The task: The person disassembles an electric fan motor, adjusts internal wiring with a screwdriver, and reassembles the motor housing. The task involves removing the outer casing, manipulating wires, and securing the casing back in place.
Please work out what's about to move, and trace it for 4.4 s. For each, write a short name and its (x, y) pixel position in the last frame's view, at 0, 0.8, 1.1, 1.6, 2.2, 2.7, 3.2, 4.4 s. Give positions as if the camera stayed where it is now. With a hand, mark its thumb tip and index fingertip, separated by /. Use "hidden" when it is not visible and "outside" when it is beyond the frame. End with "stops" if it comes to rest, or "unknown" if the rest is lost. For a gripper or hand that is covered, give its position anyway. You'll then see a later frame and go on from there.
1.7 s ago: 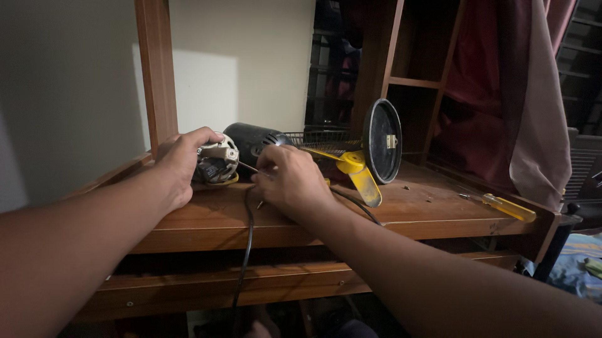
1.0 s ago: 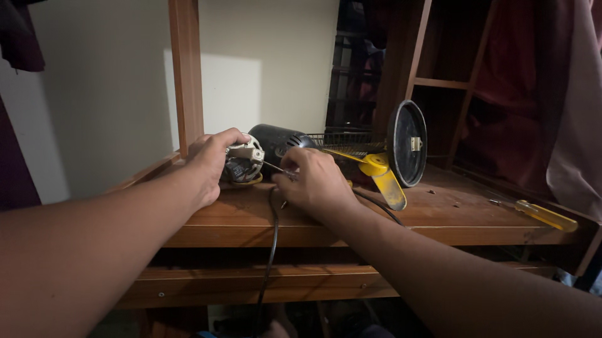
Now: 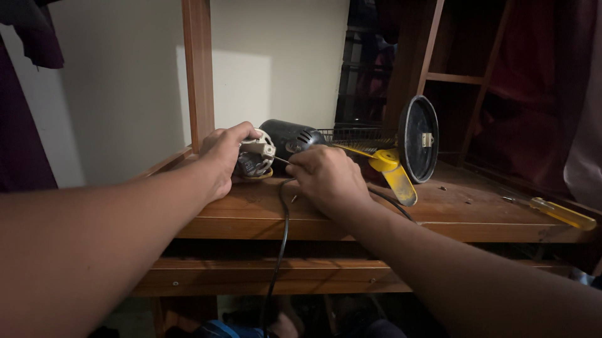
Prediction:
small clear-handled screwdriver: (285, 161) (283, 162) (293, 166) (284, 162) (288, 165) (284, 153) hidden (327, 120)
right hand: (288, 169)/(290, 164) (290, 167)/(294, 167) (288, 179)/(294, 162) (290, 168)/(291, 164) (288, 175)/(290, 166) (288, 161)/(292, 167) (249, 169)/(268, 140) (302, 132)/(320, 145)

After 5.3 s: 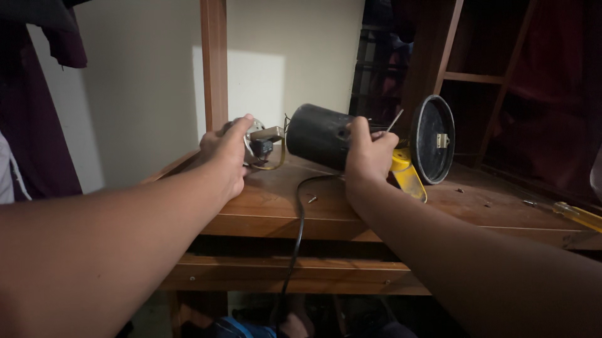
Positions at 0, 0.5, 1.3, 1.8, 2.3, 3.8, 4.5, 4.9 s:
black motor housing: (322, 136) (300, 141) (270, 130) (272, 129) (271, 129) (283, 137) (288, 137) (289, 138)
small clear-handled screwdriver: (389, 127) (364, 117) (336, 128) (336, 127) (332, 126) (329, 119) stops
left hand: (250, 117)/(238, 133) (250, 114)/(233, 126) (240, 102)/(236, 126) (234, 100)/(226, 129) (230, 109)/(232, 130) (257, 102)/(290, 127) (256, 98)/(293, 130) (264, 100)/(291, 128)
right hand: (355, 122)/(372, 135) (326, 124)/(347, 130) (302, 127)/(321, 142) (300, 126)/(320, 142) (296, 133)/(321, 150) (287, 141)/(313, 122) (289, 140)/(317, 127) (293, 141)/(314, 116)

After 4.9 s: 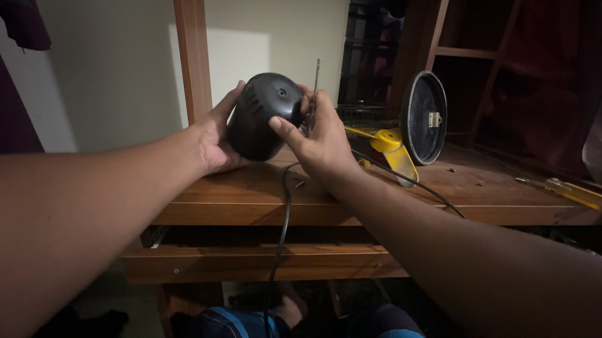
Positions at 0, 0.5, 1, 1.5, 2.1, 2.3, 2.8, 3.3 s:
black motor housing: (265, 116) (261, 117) (261, 115) (256, 119) (254, 121) (253, 121) (256, 120) (259, 123)
small clear-handled screwdriver: (314, 94) (311, 97) (312, 96) (306, 115) (302, 159) (314, 141) (337, 112) (308, 101)
left hand: (241, 78)/(273, 109) (242, 83)/(272, 110) (244, 88)/(272, 109) (239, 90)/(254, 104) (239, 101)/(267, 105) (237, 98)/(250, 107) (231, 92)/(241, 105) (232, 94)/(238, 110)
right hand: (272, 121)/(295, 94) (265, 124)/(290, 98) (266, 125)/(293, 107) (290, 129)/(294, 140) (292, 183)/(291, 181) (299, 159)/(304, 164) (314, 119)/(314, 130) (288, 113)/(294, 112)

